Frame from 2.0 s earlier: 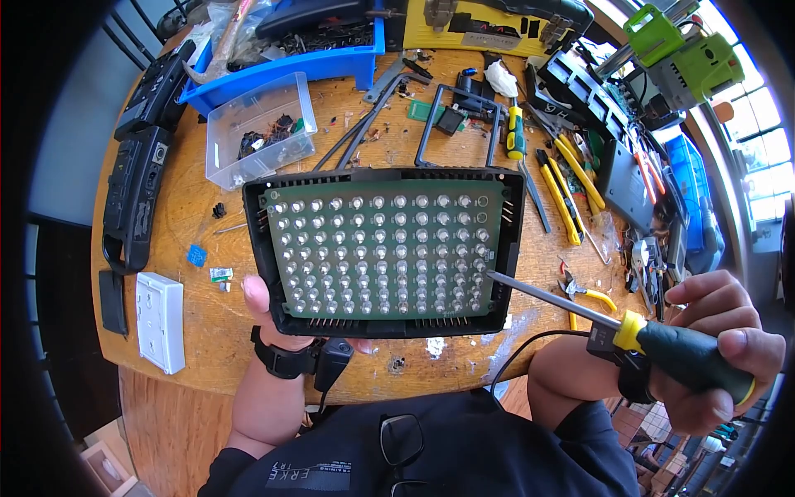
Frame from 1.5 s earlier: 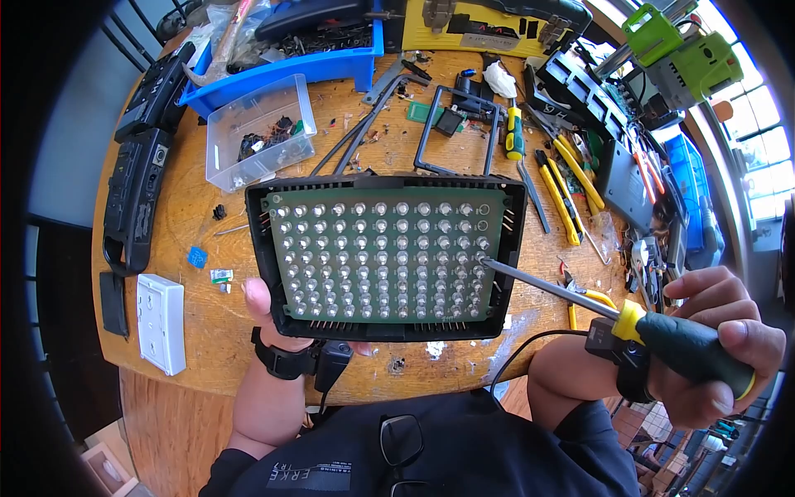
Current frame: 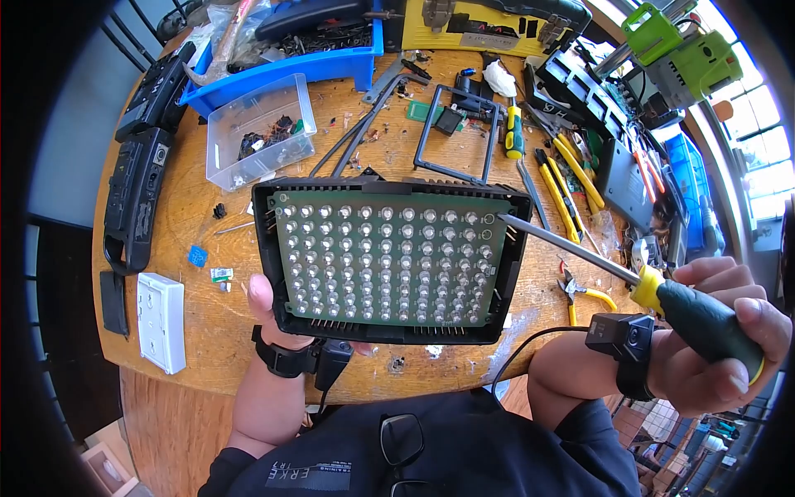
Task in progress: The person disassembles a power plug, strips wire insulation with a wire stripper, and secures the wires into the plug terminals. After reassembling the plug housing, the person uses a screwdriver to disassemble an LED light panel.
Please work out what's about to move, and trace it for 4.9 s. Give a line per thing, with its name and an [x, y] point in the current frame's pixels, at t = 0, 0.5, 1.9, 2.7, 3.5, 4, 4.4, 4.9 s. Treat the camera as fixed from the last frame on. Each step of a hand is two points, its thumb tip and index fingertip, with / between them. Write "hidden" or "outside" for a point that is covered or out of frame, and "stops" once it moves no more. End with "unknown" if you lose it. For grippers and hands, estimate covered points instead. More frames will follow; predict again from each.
large flathead screwdriver with green and yellow handle: [648, 288] [596, 360] [617, 335] [622, 322] [631, 324] [619, 325] [622, 330] [689, 296]
left hand: [232, 274]/[325, 211] [231, 277]/[321, 218] [260, 272]/[332, 227] [244, 280]/[322, 224] [229, 262]/[314, 198] [230, 252]/[317, 201] [240, 247]/[334, 205] [240, 241]/[326, 203]
right hand: [672, 418]/[745, 303] [631, 477]/[693, 372] [665, 468]/[722, 342] [671, 491]/[748, 338] [684, 461]/[730, 330] [680, 461]/[722, 333] [678, 458]/[722, 334] [717, 465]/[769, 324]

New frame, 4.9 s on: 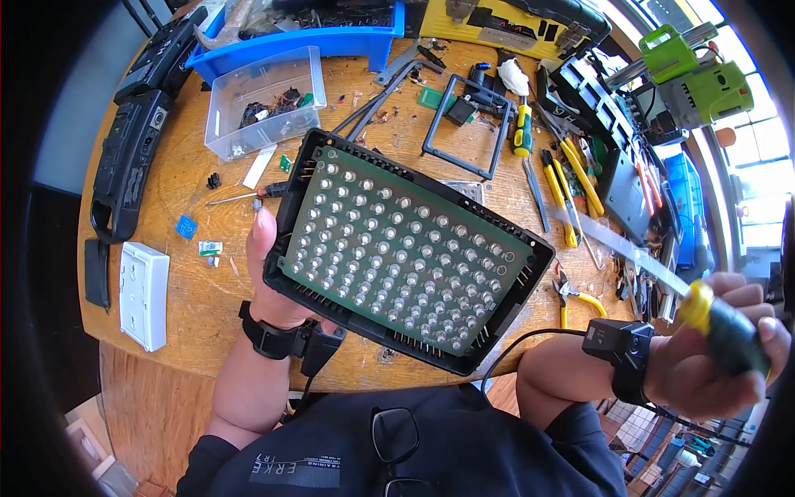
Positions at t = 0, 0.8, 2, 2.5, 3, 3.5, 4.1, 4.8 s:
LED light panel in black housing: [405, 251] [406, 278] [420, 197] [406, 205] [419, 214] [439, 229] [465, 260] [468, 269]
large flathead screwdriver with green and yellow handle: [696, 302] [522, 191] [551, 147] [629, 175] [693, 214] [680, 274] [635, 231] [609, 224]
left hand: [238, 210]/[333, 179] [229, 238]/[346, 200] [359, 339]/[383, 206] [337, 309]/[356, 202] [349, 315]/[360, 204] [361, 321]/[383, 206] [388, 366]/[419, 237] [386, 371]/[424, 243]
right hand: [716, 462]/[767, 333] [474, 241]/[448, 179] [501, 117]/[478, 84] [663, 192]/[628, 96] [765, 286]/[755, 188] [760, 366]/[773, 230] [742, 345]/[750, 186] [728, 328]/[741, 188]

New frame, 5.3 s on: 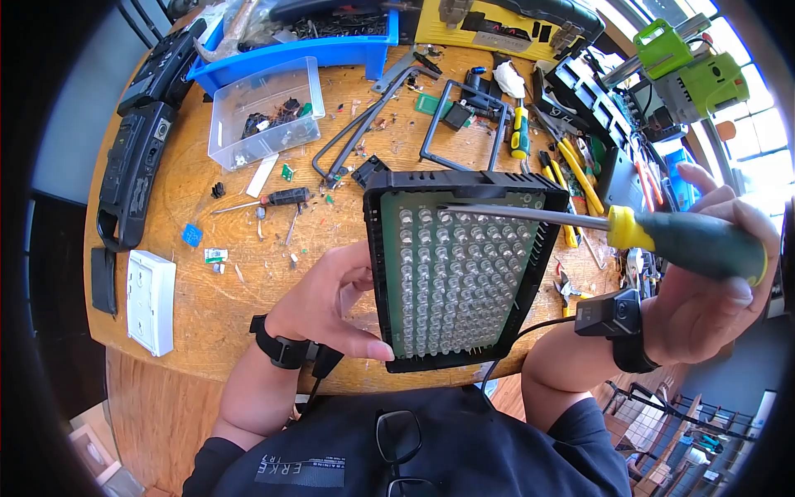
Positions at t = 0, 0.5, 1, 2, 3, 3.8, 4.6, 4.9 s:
large flathead screwdriver with green and yellow handle: [624, 227] [661, 240] [679, 253] [683, 272] [608, 275] [593, 268] [584, 286] [587, 293]
right hand: [734, 342]/[744, 186] [752, 349]/[762, 208] [757, 360]/[773, 235] [747, 400]/[782, 257] [667, 413]/[758, 244] [683, 415]/[731, 261] [670, 432]/[732, 277] [670, 440]/[739, 284]

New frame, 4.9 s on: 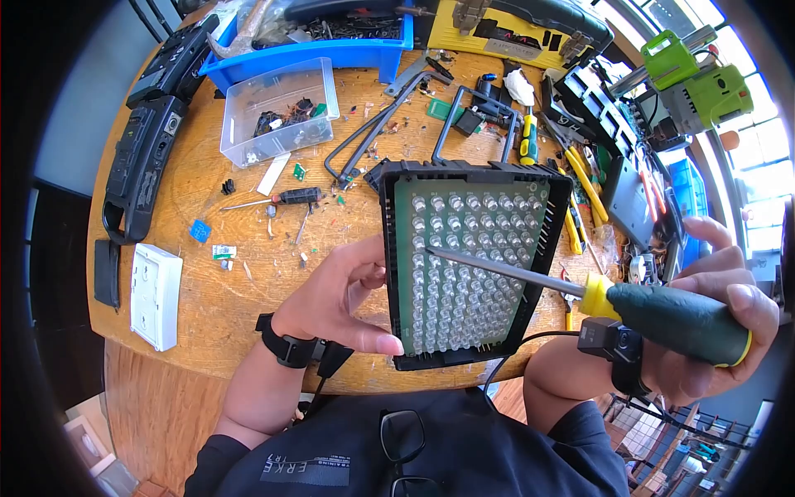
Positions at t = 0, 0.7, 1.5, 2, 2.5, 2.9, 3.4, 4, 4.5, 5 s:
LED light panel in black housing: [470, 263] [470, 262] [463, 254] [460, 251] [456, 247] [456, 246] [453, 243] [450, 239] [449, 239] [459, 251]
large flathead screwdriver with green and yellow handle: [596, 296] [584, 302] [581, 309] [568, 319] [558, 333] [558, 339] [545, 342] [545, 348] [546, 353] [632, 260]
left hand: [394, 367]/[426, 239] [394, 366]/[426, 239] [393, 355]/[421, 236] [390, 348]/[417, 231] [388, 346]/[415, 225] [389, 344]/[415, 227] [389, 341]/[411, 221] [387, 338]/[409, 220] [385, 339]/[409, 217] [390, 349]/[415, 230]
right hand: [672, 435]/[736, 288] [653, 446]/[725, 291] [658, 440]/[723, 291] [641, 455]/[715, 301] [637, 457]/[708, 303] [635, 460]/[701, 324] [616, 459]/[686, 328] [614, 461]/[678, 331] [615, 458]/[679, 332] [678, 404]/[760, 248]

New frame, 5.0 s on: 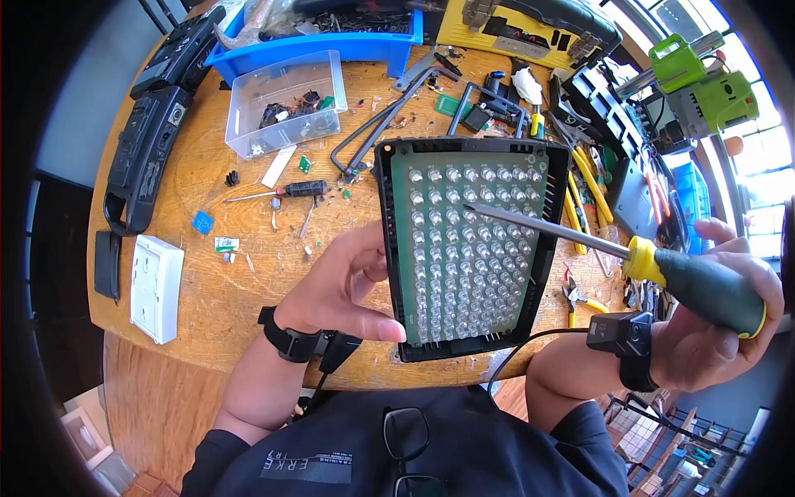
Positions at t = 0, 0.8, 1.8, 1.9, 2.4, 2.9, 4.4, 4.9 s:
LED light panel in black housing: [468, 247] [477, 254] [470, 248] [468, 246] [464, 241] hidden [451, 225] [454, 228]
large flathead screwdriver with green and yellow handle: [641, 260] [624, 270] [608, 288] [607, 292] [597, 297] [581, 316] [556, 353] [603, 328]
right hand: [683, 404]/[765, 252] [668, 418]/[757, 261] [649, 425]/[748, 282] [647, 428]/[744, 282] [657, 445]/[730, 295] [643, 454]/[721, 305] [615, 460]/[687, 342] [649, 454]/[715, 319]

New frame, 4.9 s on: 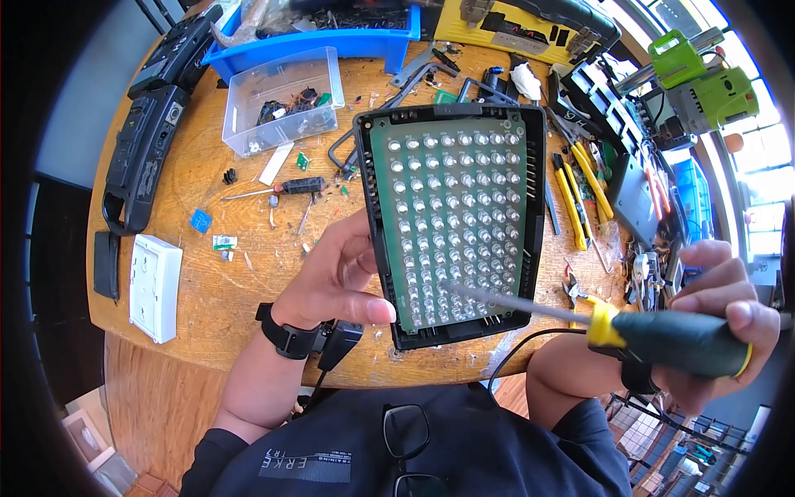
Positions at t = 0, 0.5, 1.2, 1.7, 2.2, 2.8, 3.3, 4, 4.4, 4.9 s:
LED light panel in black housing: [452, 224] [469, 245] [455, 229] [450, 220] [442, 211] stops
large flathead screwdriver with green and yellow handle: [604, 324] [643, 235] [610, 273] [586, 324] [568, 351] [568, 347] [602, 332] [600, 332] [593, 347] [605, 347]
left hand: [388, 319]/[407, 203] [392, 341]/[422, 222] [385, 325]/[410, 206] [379, 310]/[404, 206] [362, 294]/[389, 198] [362, 293]/[388, 202] [367, 297]/[396, 206] [364, 298]/[390, 202] [366, 298]/[388, 200] [363, 299]/[384, 198]
right hand: [650, 452]/[718, 316] [695, 386]/[776, 224] [656, 416]/[733, 269] [653, 456]/[730, 312] [633, 464]/[706, 340] [633, 464]/[709, 330] [657, 457]/[736, 319] [656, 457]/[730, 321] [655, 464]/[719, 335] [664, 461]/[724, 335]

